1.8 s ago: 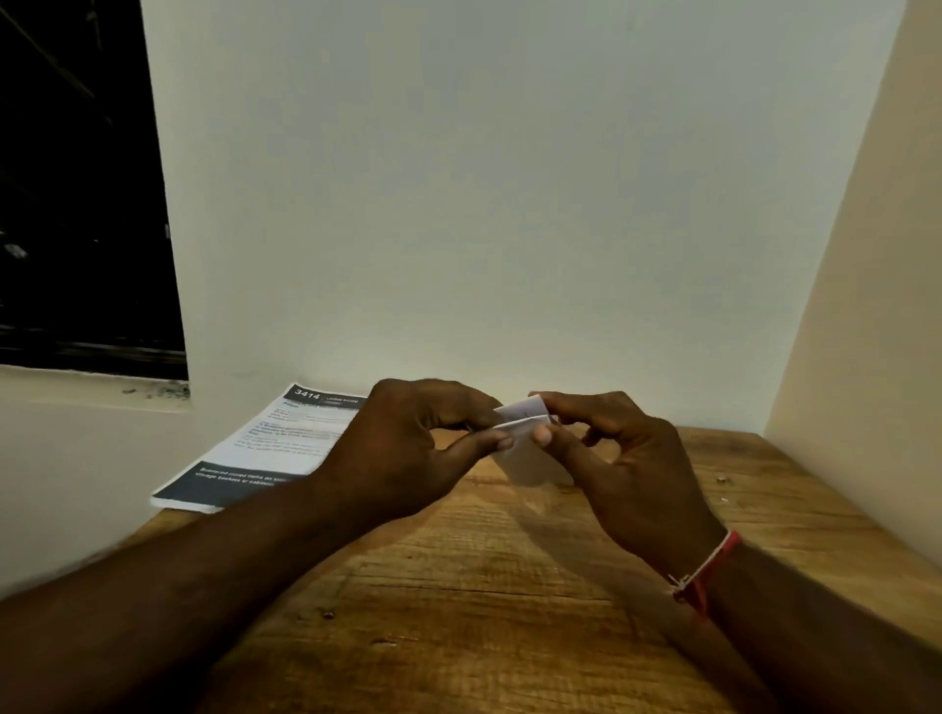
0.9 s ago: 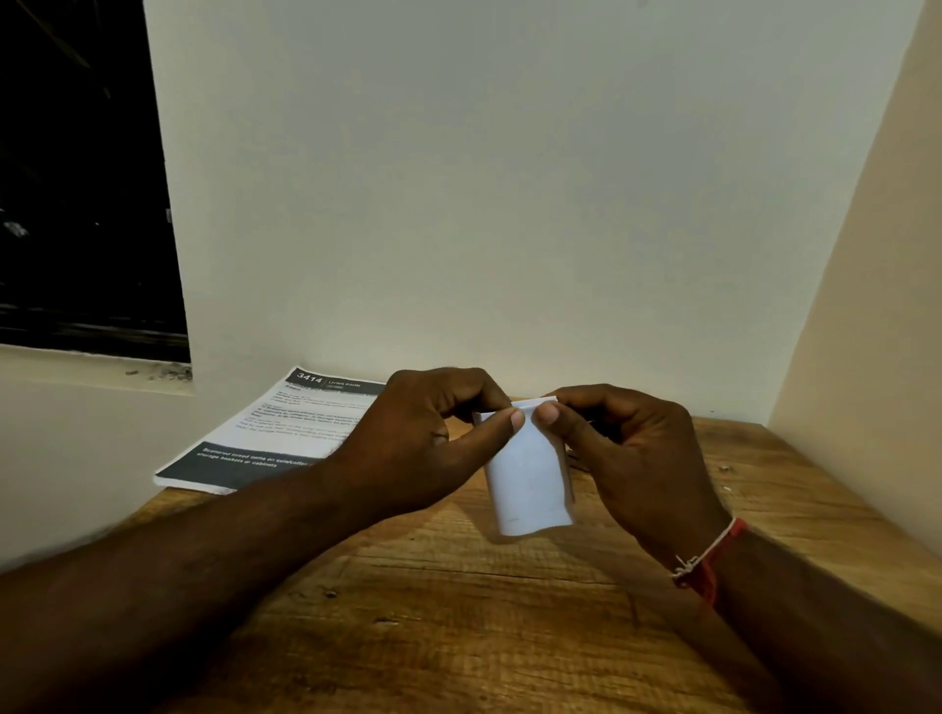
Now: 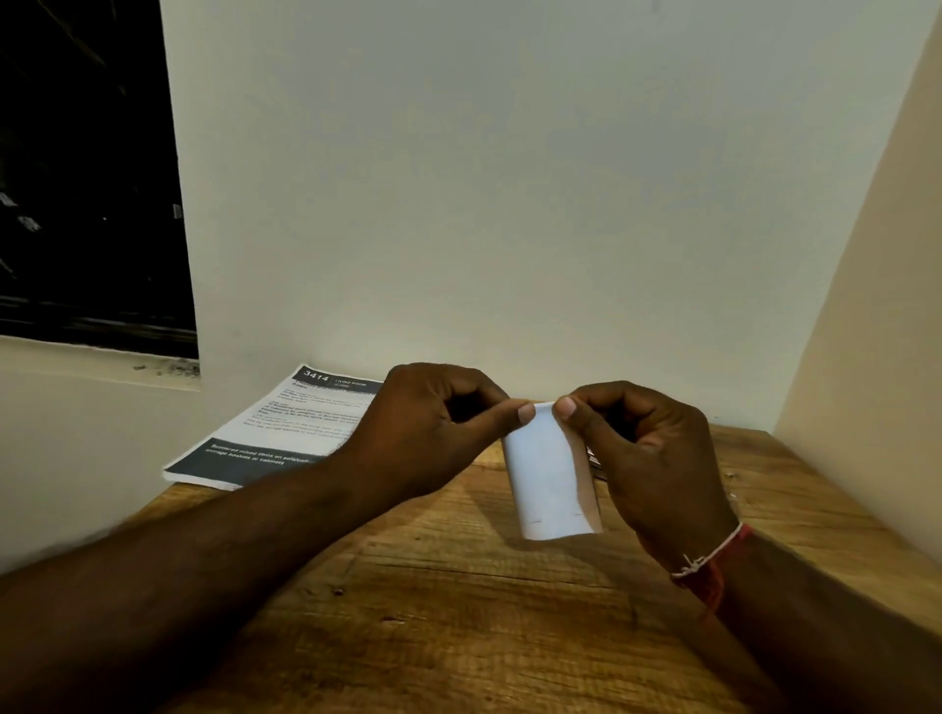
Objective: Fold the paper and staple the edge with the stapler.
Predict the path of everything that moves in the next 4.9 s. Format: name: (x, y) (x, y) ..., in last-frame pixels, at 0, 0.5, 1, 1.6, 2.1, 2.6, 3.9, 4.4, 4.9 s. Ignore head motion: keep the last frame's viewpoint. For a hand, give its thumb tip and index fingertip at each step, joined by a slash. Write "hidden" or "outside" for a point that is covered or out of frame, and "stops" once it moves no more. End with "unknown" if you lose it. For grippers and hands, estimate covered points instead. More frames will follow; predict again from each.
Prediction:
folded white paper: (551, 471) (530, 469) (570, 453) (522, 464) (489, 420) (477, 418) (491, 441) (496, 430) (496, 430)
small blue and metal stapler: (596, 465) (596, 465) hidden hidden (597, 459) (584, 441) (554, 461) (563, 437) (564, 437)
left hand: (518, 409)/(510, 416) (504, 406)/(500, 387) (541, 455)/(531, 426) (522, 452)/(535, 403) (487, 393)/(502, 381) (477, 389)/(490, 384) (513, 448)/(506, 415) (508, 443)/(511, 410) (511, 445)/(514, 407)
right hand: (567, 403)/(569, 409) (561, 409)/(563, 420) (582, 401)/(582, 405) (576, 397)/(552, 423) (566, 476)/(586, 444) (574, 428)/(565, 447) (544, 455)/(528, 453) (555, 446)/(547, 417) (552, 446)/(547, 415)

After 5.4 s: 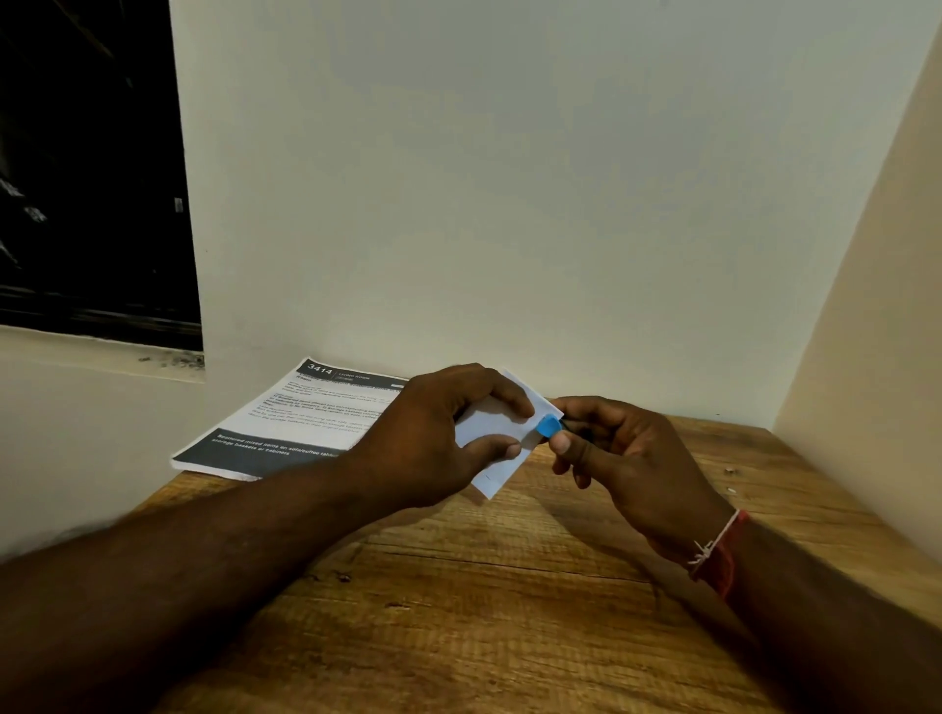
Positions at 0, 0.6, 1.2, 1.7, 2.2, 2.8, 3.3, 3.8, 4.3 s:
folded white paper: (500, 431) (502, 436) (482, 420) (499, 434) (505, 444) (519, 443) (524, 451) (517, 447) (509, 425)
small blue and metal stapler: (567, 434) (564, 431) (569, 478) (597, 485) stops
left hand: (516, 447)/(522, 407) (517, 449)/(524, 405) (481, 390)/(478, 386) (509, 402)/(500, 398) (531, 407)/(497, 406) (518, 397)/(528, 413) (527, 402)/(535, 420) (527, 407)/(526, 412) (527, 438)/(526, 401)
right hand: (557, 439)/(549, 411) (556, 437)/(548, 413) (547, 489)/(549, 470) (540, 429)/(531, 401) (533, 435)/(522, 411) (551, 410)/(538, 420) (554, 409)/(544, 419) (565, 402)/(550, 420) (558, 407)/(545, 431)

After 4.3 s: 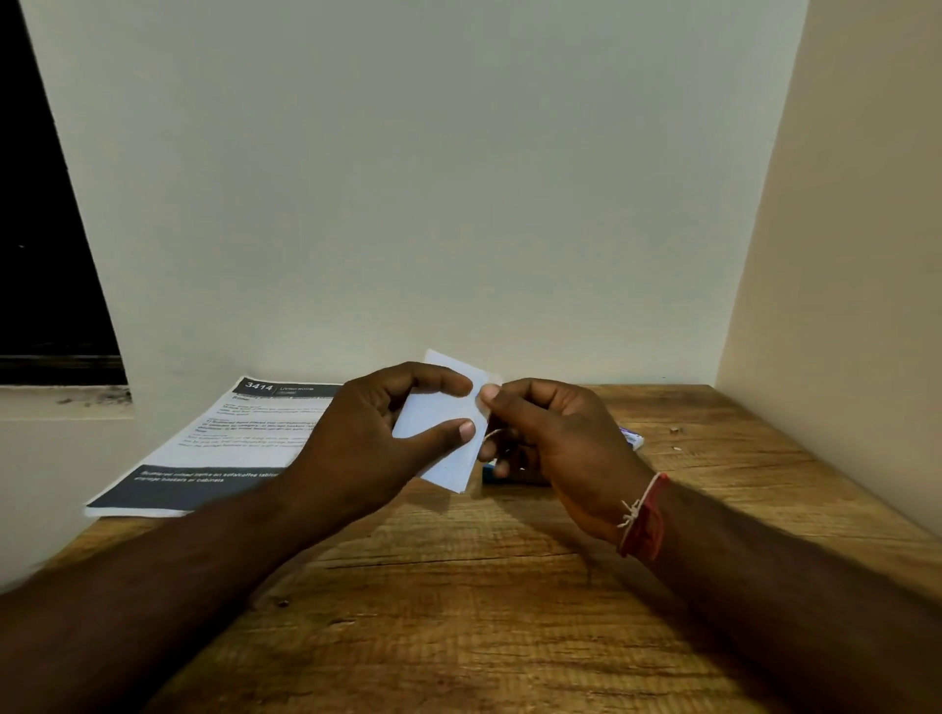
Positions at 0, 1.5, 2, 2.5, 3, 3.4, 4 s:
folded white paper: (446, 418) (457, 443) (462, 448) (438, 409) (441, 453) (454, 418) (437, 397)
small blue and metal stapler: (514, 473) (514, 473) (514, 473) (514, 473) (514, 473) (514, 473) (491, 441)
left hand: (465, 429)/(460, 392) (462, 425)/(454, 418) (467, 432)/(460, 427) (447, 417)/(445, 406) (470, 421)/(448, 384) (465, 444)/(456, 401) (441, 425)/(419, 408)
right hand: (492, 393)/(485, 418) (488, 413)/(491, 407) (491, 400)/(492, 414) (512, 360)/(498, 405) (484, 427)/(487, 406) (509, 399)/(514, 377) (479, 441)/(485, 442)

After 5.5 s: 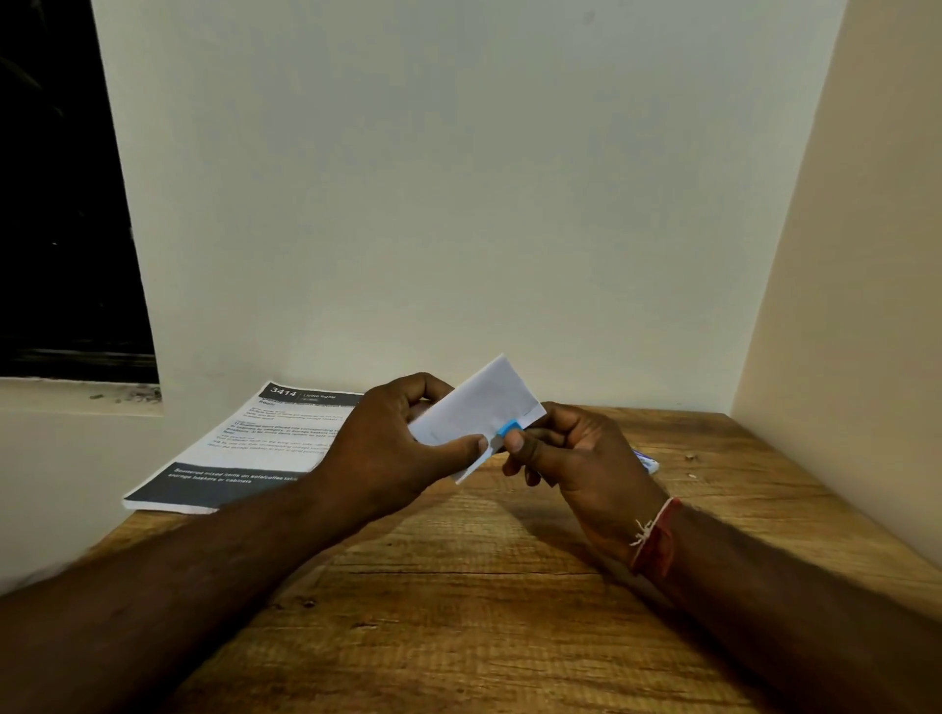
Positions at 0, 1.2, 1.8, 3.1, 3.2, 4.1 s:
folded white paper: (477, 415) (482, 424) (482, 444) (496, 432) stops
small blue and metal stapler: (525, 436) (531, 497) stops
left hand: (484, 443)/(456, 417) (484, 440)/(464, 425) (495, 434)/(472, 435) (461, 406)/(470, 425) (461, 407)/(469, 428) (501, 430)/(510, 439)
right hand: (514, 437)/(507, 433) (514, 432)/(502, 423) (500, 438)/(491, 439) (523, 415)/(524, 421) (521, 416)/(521, 422) (522, 427)/(509, 421)

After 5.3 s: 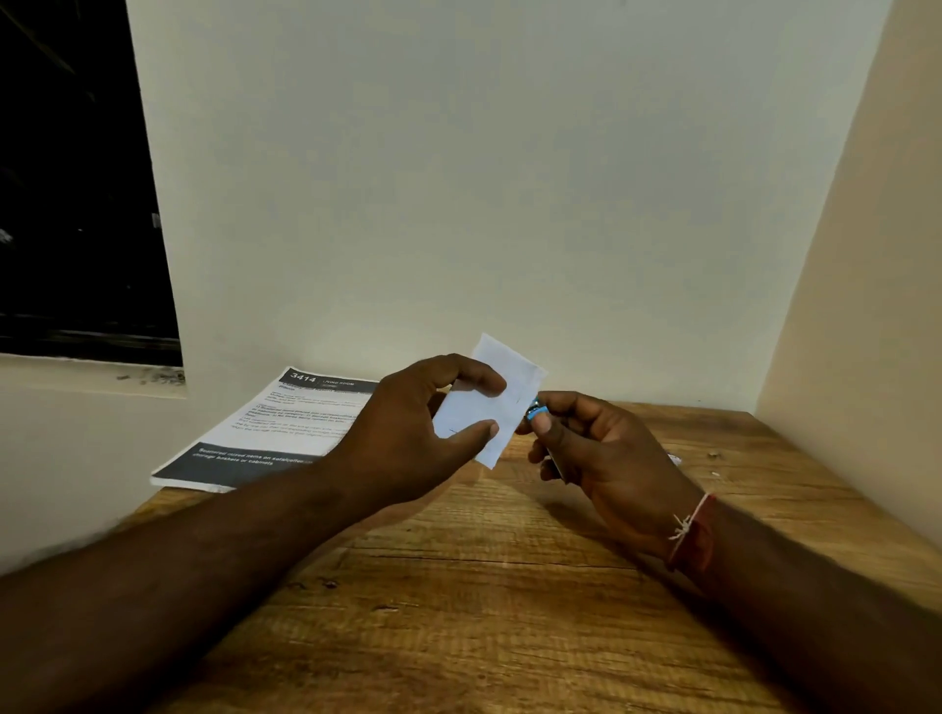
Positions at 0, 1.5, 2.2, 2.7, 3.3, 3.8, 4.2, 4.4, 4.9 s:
folded white paper: (487, 399) (501, 411) (501, 408) (502, 410) (502, 412) (503, 413) (487, 404) (488, 402) (499, 407)
small blue and metal stapler: (546, 428) (539, 438) (534, 441) (531, 445) (533, 443) (535, 441) (550, 476) (546, 481) (552, 486)
left hand: (489, 428)/(492, 387) (496, 438)/(511, 392) (496, 436)/(510, 391) (499, 436)/(513, 391) (499, 439)/(514, 394) (489, 431)/(513, 394) (467, 415)/(491, 392) (467, 413)/(487, 393) (479, 413)/(483, 392)
right hand: (535, 416)/(526, 406) (530, 444)/(518, 424) (522, 451)/(510, 428) (521, 451)/(506, 430) (516, 452)/(509, 435) (520, 447)/(516, 437) (520, 495)/(524, 469) (511, 496)/(518, 458) (528, 434)/(515, 423)

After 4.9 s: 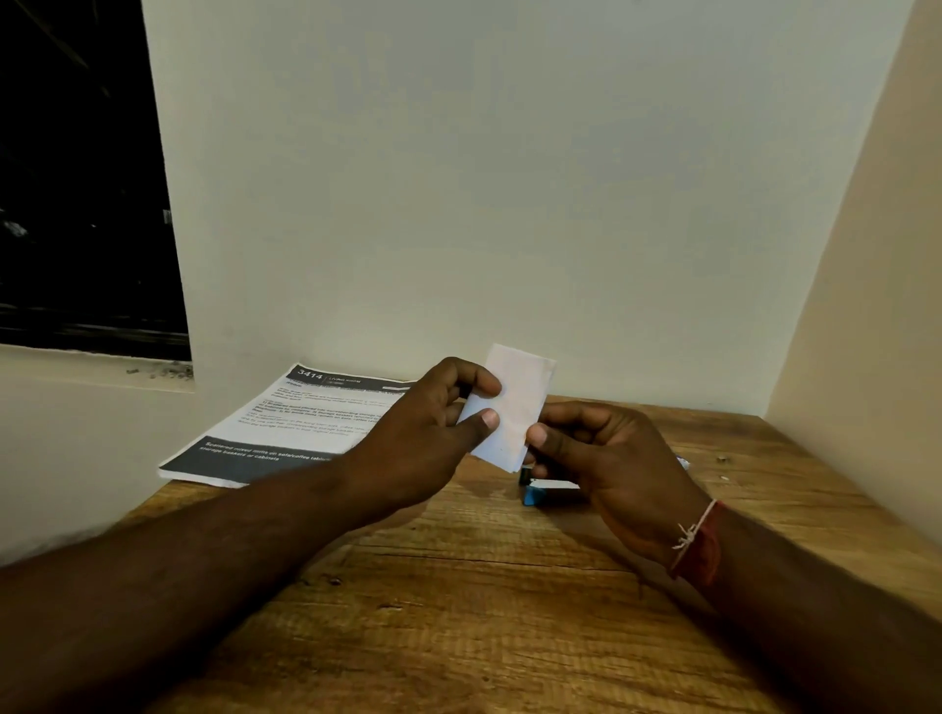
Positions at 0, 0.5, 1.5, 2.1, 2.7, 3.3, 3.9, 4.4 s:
folded white paper: (508, 408) (517, 411) (530, 406) (525, 399) (510, 408) (522, 397) (540, 385) (540, 398)
left hand: (488, 414)/(492, 392) (519, 420)/(507, 413) (499, 404)/(504, 417) (489, 391)/(496, 413) (477, 383)/(485, 398) (484, 369)/(489, 405) (504, 390)/(516, 404) (528, 407)/(528, 388)
right hand: (537, 435)/(524, 424) (540, 427)/(532, 425) (542, 409)/(534, 421) (554, 411)/(556, 424) (541, 418)/(540, 432) (553, 410)/(552, 421) (570, 403)/(552, 410) (534, 442)/(517, 420)

